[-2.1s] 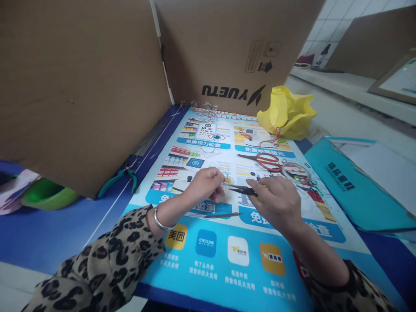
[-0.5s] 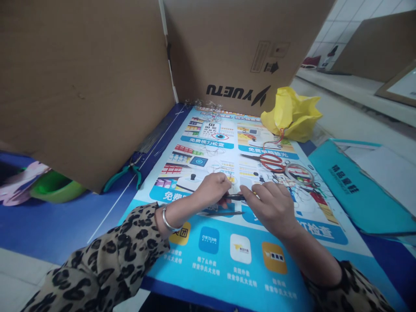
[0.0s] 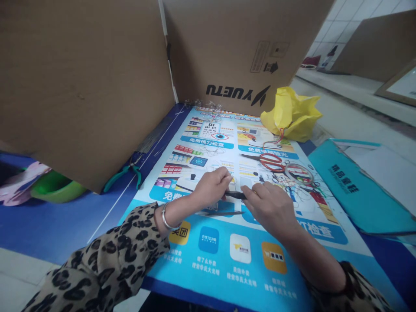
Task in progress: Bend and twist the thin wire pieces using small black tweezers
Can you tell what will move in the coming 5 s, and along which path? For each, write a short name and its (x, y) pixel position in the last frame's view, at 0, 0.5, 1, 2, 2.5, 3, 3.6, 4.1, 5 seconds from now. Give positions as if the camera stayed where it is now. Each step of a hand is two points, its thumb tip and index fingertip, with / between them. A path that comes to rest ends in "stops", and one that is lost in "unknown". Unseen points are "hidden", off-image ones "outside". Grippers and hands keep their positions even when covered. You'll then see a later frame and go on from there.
small black pliers: (239, 195) (244, 203) (247, 189) (249, 171) (249, 175) (252, 172) stops
thin silver wire piece: (227, 191) (235, 198) (230, 180) (220, 157) (218, 148) stops
thin silver wire piece: hidden hidden hidden hidden (225, 170) (227, 169) (227, 168) (229, 168) (235, 169)
left hand: (232, 177)/(229, 185) (232, 194)/(232, 195) (228, 179)/(227, 182) (220, 160)/(222, 159) (224, 169)/(225, 168) (226, 164)/(223, 165) (227, 161)/(223, 163) (226, 161)/(223, 163) (234, 167)/(232, 165)
right hand: (245, 196)/(244, 189) (241, 205)/(239, 202) (246, 193)/(248, 193) (246, 174)/(248, 177) (247, 177)/(249, 180) (249, 175)/(252, 181) (254, 174)/(255, 174) (256, 174)/(257, 174) (251, 174)/(252, 175)

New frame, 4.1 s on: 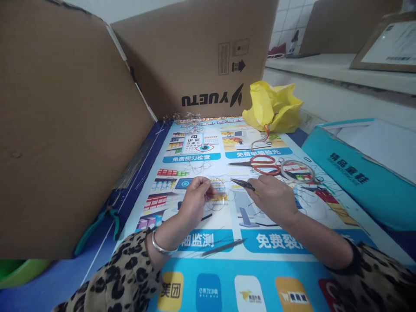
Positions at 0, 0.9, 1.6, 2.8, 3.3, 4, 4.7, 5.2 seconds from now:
small black pliers: (244, 184) (244, 184) (242, 186) (243, 187) (243, 187) (238, 194) (239, 193) (236, 192)
thin silver wire piece: (216, 189) (222, 188) (223, 195) stops
left hand: (210, 181)/(208, 184) (220, 187)/(219, 184) (223, 192)/(221, 193) (222, 193)/(219, 193) (224, 194)/(222, 201) (221, 190)/(218, 196) stops
right hand: (249, 187)/(251, 184) (243, 188)/(246, 187) (248, 187)/(249, 186) (247, 188)/(248, 186) (246, 190)/(248, 187) (243, 195)/(243, 192) (242, 196)/(245, 194) (241, 193)/(242, 192)

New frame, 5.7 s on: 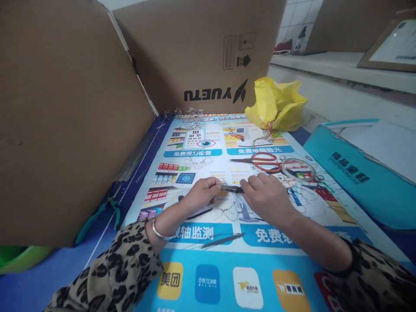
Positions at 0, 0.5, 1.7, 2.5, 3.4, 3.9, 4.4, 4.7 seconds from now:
small black pliers: (235, 189) (236, 190) (237, 189) (239, 190) (240, 190) (239, 190) (246, 189) (255, 182)
right hand: (246, 187)/(246, 187) (249, 187)/(247, 186) (249, 189)/(248, 188) (245, 190)/(245, 185) (249, 189)/(249, 189) (250, 190)/(250, 190) (251, 192)/(252, 189) (259, 183)/(257, 181)

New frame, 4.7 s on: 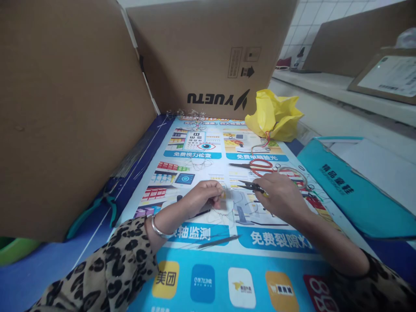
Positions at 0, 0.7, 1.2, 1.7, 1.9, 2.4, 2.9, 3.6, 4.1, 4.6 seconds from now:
small black pliers: (253, 186) (245, 194) (238, 197) (241, 199) (241, 199) (239, 201) (239, 200) (245, 198) (242, 200) (241, 201)
thin silver wire piece: (225, 197) (224, 199) (225, 203) (227, 206) stops
left hand: (225, 192)/(220, 196) (224, 192)/(222, 195) (230, 198)/(228, 202) (232, 201)/(228, 206) (232, 200)/(228, 206) (231, 201)/(228, 207) (232, 201)/(227, 205) stops
right hand: (257, 188)/(255, 185) (251, 198)/(253, 197) (252, 194)/(249, 193) (251, 195)/(247, 192) (250, 195)/(248, 194) (248, 200)/(251, 201) (246, 202)/(248, 201) (248, 200)/(249, 199) (247, 201)/(249, 199) (247, 203)/(250, 202)

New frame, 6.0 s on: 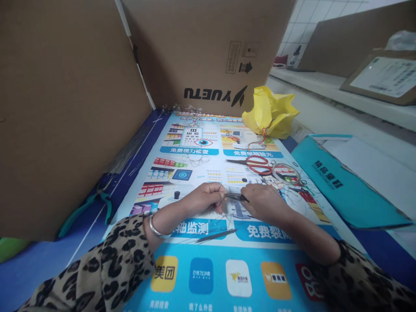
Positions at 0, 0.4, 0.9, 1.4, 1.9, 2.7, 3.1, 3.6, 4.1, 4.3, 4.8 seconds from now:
small black pliers: (239, 198) (245, 194) (252, 186) (249, 189) (253, 190) (251, 197) (250, 196) (251, 198) (246, 202) (244, 202) (241, 199)
left hand: (229, 196)/(224, 199) (228, 190)/(223, 198) (227, 192)/(225, 197) (226, 191)/(225, 198) (225, 193)/(224, 199) (219, 192)/(219, 197) (229, 202)/(231, 197) (237, 207)/(230, 206) (228, 198)/(224, 199) (227, 194)/(222, 197) (228, 192)/(222, 192)
right hand: (243, 201)/(246, 199) (247, 195)/(250, 194) (254, 189)/(257, 188) (251, 188)/(253, 189) (265, 189)/(265, 191) (260, 198)/(263, 201) (260, 197)/(263, 199) (258, 201)/(261, 202) (252, 204)/(255, 206) (250, 204)/(253, 205) (247, 201)/(250, 202)

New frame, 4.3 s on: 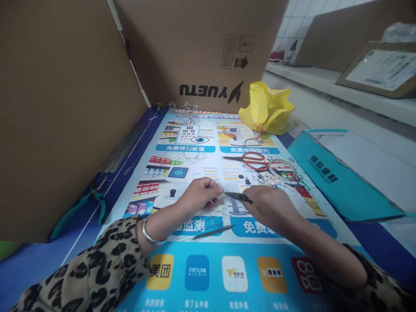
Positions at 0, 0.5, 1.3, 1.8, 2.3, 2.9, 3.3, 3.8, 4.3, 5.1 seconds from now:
left hand: (223, 191)/(218, 193) (223, 188)/(218, 189) (223, 188)/(219, 185) (221, 196)/(218, 191) (225, 193)/(220, 193) (223, 195)/(221, 193) (222, 196)/(220, 192) (218, 198)/(222, 195) (218, 200)/(219, 203) (220, 192)/(220, 196)
right hand: (246, 200)/(249, 201) (243, 197)/(246, 198) (238, 196)/(242, 199) (238, 199)/(241, 201) (238, 199)/(241, 201) (240, 199)/(242, 200) (240, 199)/(242, 200) (240, 200)/(241, 200) (238, 200)/(238, 199) (243, 195)/(244, 195)

